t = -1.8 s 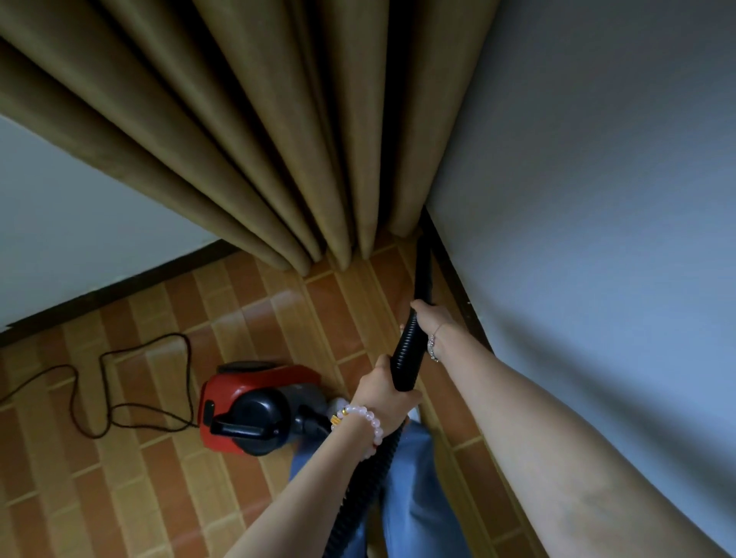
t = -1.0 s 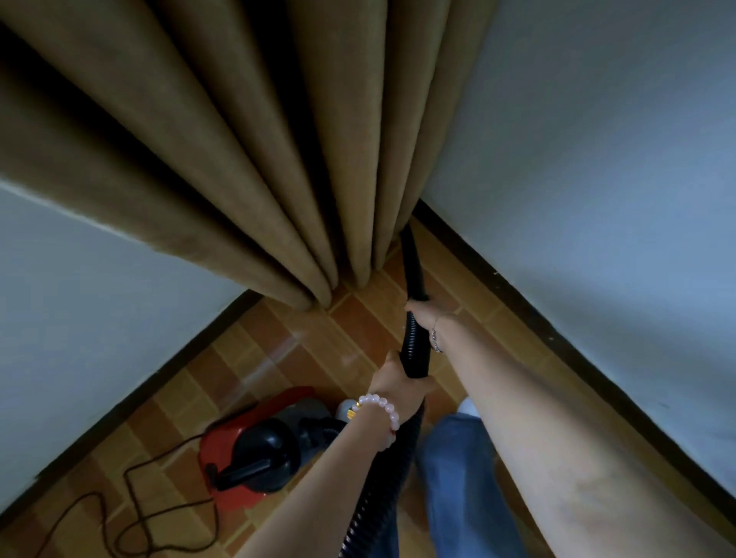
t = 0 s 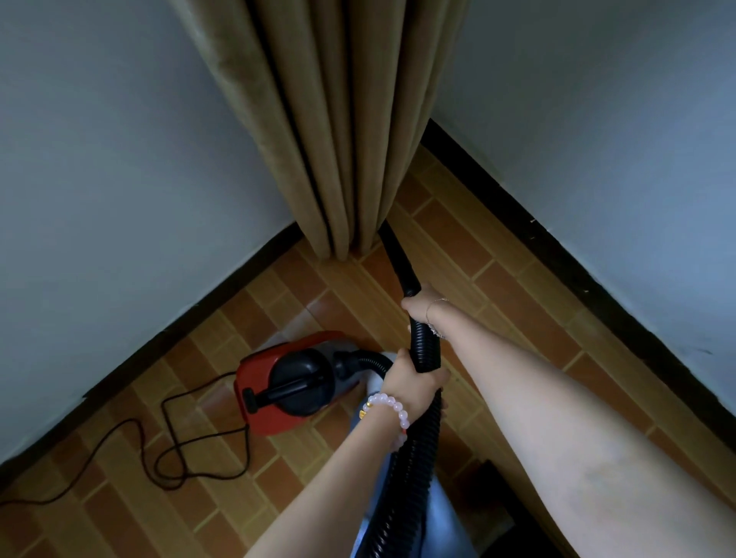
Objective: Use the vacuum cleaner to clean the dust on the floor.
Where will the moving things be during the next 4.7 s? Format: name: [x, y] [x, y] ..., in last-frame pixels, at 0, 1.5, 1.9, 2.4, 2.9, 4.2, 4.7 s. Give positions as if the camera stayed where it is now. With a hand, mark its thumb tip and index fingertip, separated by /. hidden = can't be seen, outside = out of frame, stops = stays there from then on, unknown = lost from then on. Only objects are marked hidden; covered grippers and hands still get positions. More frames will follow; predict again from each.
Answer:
black vacuum hose with nozzle: [424, 345] [260, 436] [213, 466] [143, 523] outside outside outside
left hand: [445, 375]/[429, 368] [250, 483]/[245, 462] [198, 517]/[197, 496] outside/[128, 551] outside outside outside
right hand: [402, 303]/[409, 290] [252, 381]/[268, 361] [199, 419]/[220, 384] [132, 464]/[162, 413] [68, 508]/[99, 447] outside outside/[10, 546]

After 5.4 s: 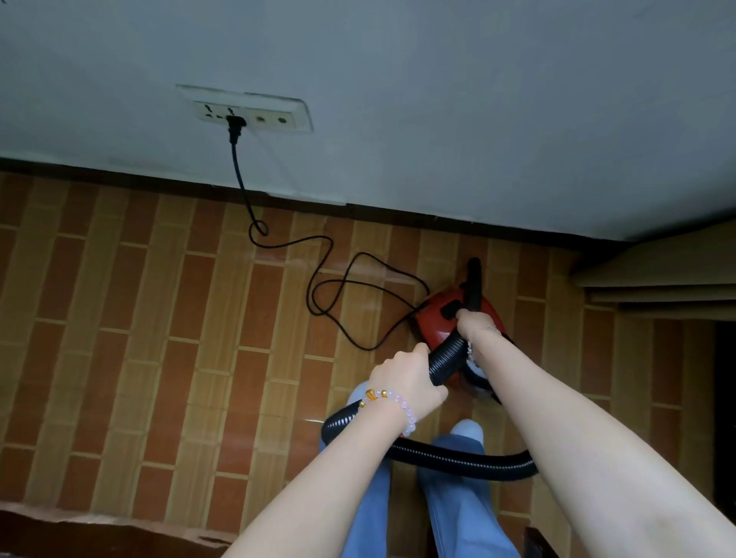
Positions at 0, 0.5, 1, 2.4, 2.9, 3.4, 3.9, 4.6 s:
black vacuum hose with nozzle: [447, 358] [455, 411] [434, 458] [86, 346] [128, 278] [101, 264] [60, 258] outside
red canister vacuum cleaner: [458, 326] [458, 326] [458, 326] [458, 326] [458, 326] [458, 326] [458, 326] outside
left hand: [436, 382]/[426, 360] [472, 457]/[452, 442] [465, 522]/[447, 508] [52, 382]/[50, 375] [101, 301]/[96, 296] [70, 280]/[65, 290] [21, 274]/[11, 282] outside
right hand: [460, 314]/[464, 323] [440, 357]/[450, 355] [400, 404]/[412, 393] [98, 300]/[127, 297] [147, 241]/[161, 256] [124, 233]/[143, 242] [80, 230]/[112, 235] outside

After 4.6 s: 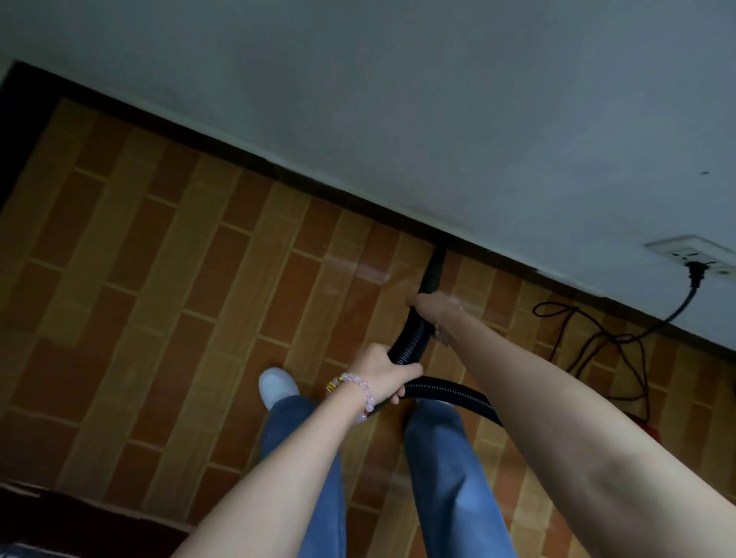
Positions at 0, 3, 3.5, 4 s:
black vacuum hose with nozzle: [412, 339] outside outside outside
red canister vacuum cleaner: [644, 428] outside stops
left hand: [418, 369]/[411, 375] outside outside outside

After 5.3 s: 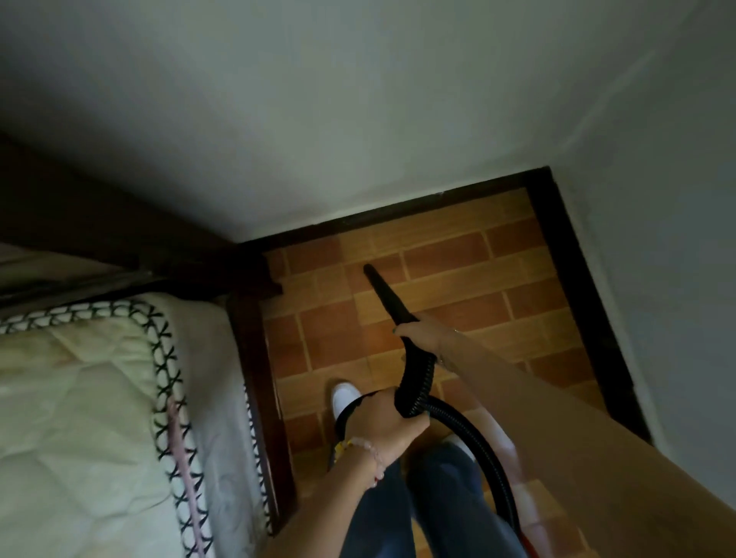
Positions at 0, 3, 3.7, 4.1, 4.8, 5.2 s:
black vacuum hose with nozzle: [415, 377] [544, 291] [598, 288] [595, 287] [574, 295] [577, 354]
left hand: [425, 411]/[413, 422] [556, 296]/[529, 297] [604, 297]/[583, 298] [605, 294]/[581, 293] [590, 303]/[561, 300] [588, 367]/[564, 359]
right hand: [390, 332]/[398, 326] [534, 244]/[543, 257] [592, 245]/[601, 258] [599, 244]/[595, 257] [582, 254]/[577, 265] [600, 317]/[587, 329]

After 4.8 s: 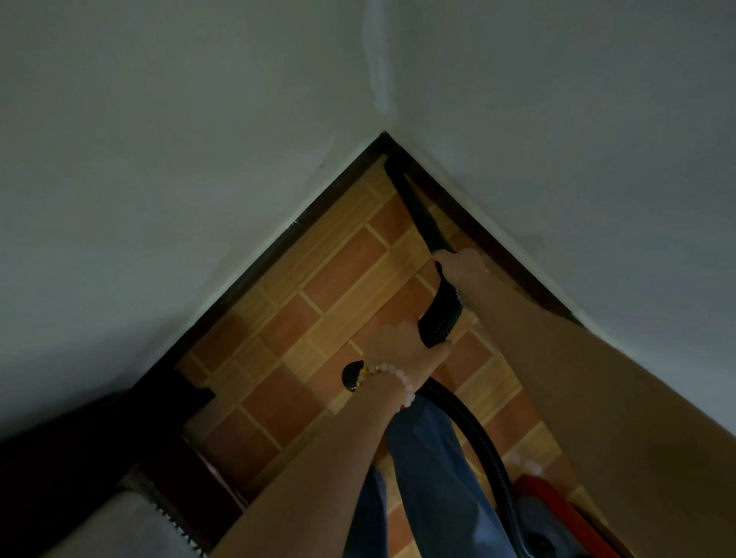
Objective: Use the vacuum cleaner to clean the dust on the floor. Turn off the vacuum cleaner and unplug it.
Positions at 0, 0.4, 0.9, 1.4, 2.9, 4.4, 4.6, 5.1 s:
black vacuum hose with nozzle: [440, 314] [467, 385] [520, 525] outside outside outside outside outside
left hand: [448, 333]/[424, 337] [472, 414]/[447, 415] outside outside outside outside outside outside
right hand: [435, 253]/[438, 264] [478, 320]/[476, 332] [562, 452]/[555, 461] [647, 544]/[624, 543] outside outside outside outside

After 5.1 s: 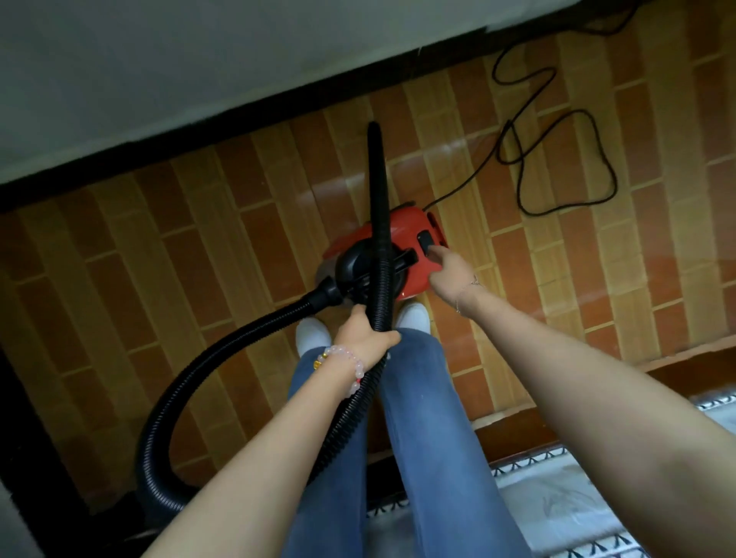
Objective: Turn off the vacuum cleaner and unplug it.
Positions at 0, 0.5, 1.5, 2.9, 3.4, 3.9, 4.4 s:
black vacuum hose with nozzle: [381, 297] [360, 393] hidden outside [472, 78] [506, 50] [491, 80]
left hand: [397, 336]/[379, 315] [335, 454]/[322, 372] unknown
right hand: [437, 278]/[429, 246] [456, 362]/[430, 285] unknown

